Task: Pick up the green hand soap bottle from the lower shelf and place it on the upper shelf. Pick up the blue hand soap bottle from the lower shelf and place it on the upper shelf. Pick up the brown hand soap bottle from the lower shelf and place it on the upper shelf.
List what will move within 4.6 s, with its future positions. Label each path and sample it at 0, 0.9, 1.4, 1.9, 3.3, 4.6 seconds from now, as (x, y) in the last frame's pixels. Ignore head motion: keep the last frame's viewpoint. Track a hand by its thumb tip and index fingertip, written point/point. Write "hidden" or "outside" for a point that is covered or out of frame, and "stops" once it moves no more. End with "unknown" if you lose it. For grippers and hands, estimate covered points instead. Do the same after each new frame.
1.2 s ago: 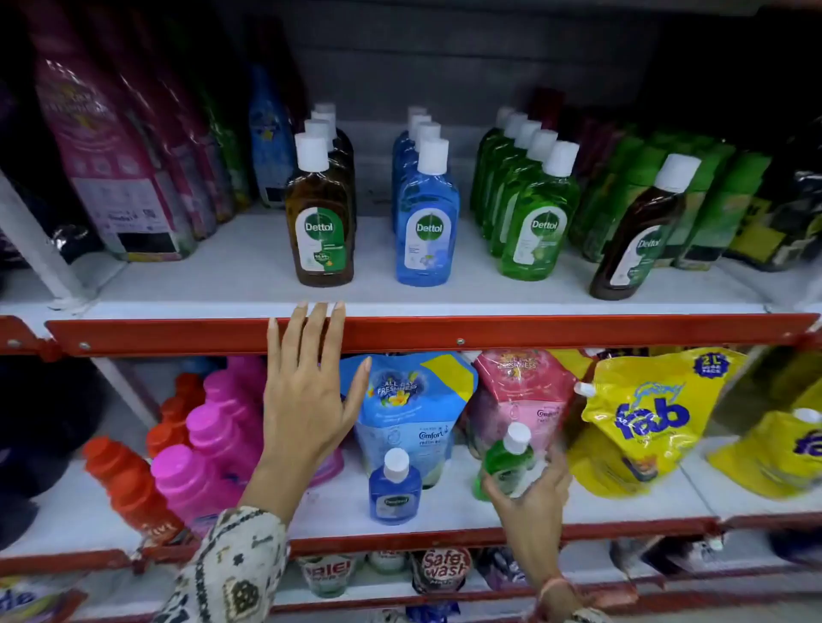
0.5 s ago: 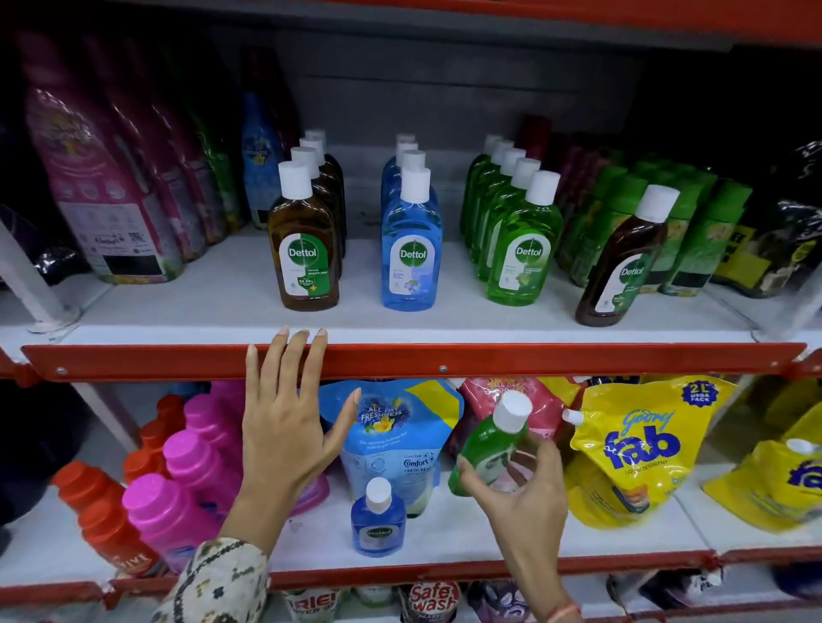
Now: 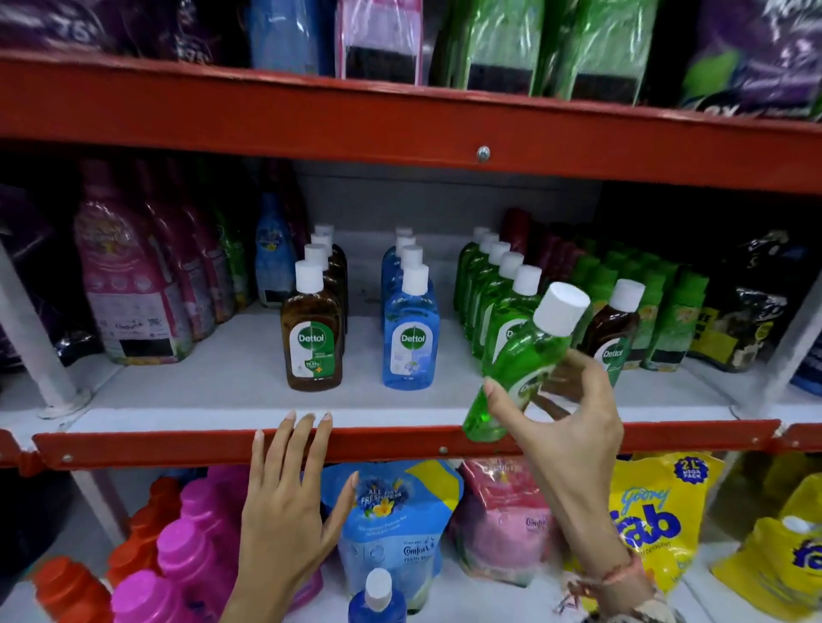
blue Dettol bottle: (378, 605) (378, 605) (378, 605) (379, 615) (418, 359) (420, 360)
left hand: (350, 473)/(321, 420) (341, 467)/(319, 418) (312, 453)/(293, 420) (314, 453)/(295, 421) (308, 454)/(297, 430) (327, 448)/(309, 430)
right hand: (488, 388)/(549, 351) (508, 366)/(568, 340) (346, 604)/(415, 549) (338, 618)/(400, 598) (389, 354)/(439, 343) (567, 350)/(627, 340)

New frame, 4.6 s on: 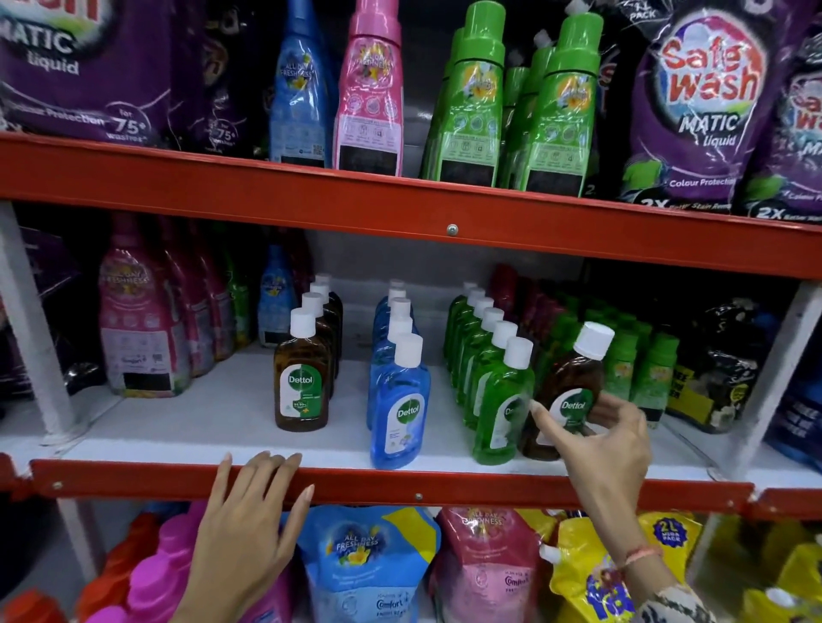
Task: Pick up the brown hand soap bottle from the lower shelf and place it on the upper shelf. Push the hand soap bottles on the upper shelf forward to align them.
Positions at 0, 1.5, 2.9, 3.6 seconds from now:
brown Dettol bottle: (566, 396) (280, 401) (291, 400) (291, 400)
left hand: (305, 488)/(290, 470) (191, 428)/(274, 414) (354, 404)/(377, 439) (348, 411)/(378, 402)
right hand: (536, 404)/(594, 396) (306, 398)/(306, 431) (436, 389)/(419, 441) (491, 396)/(459, 405)

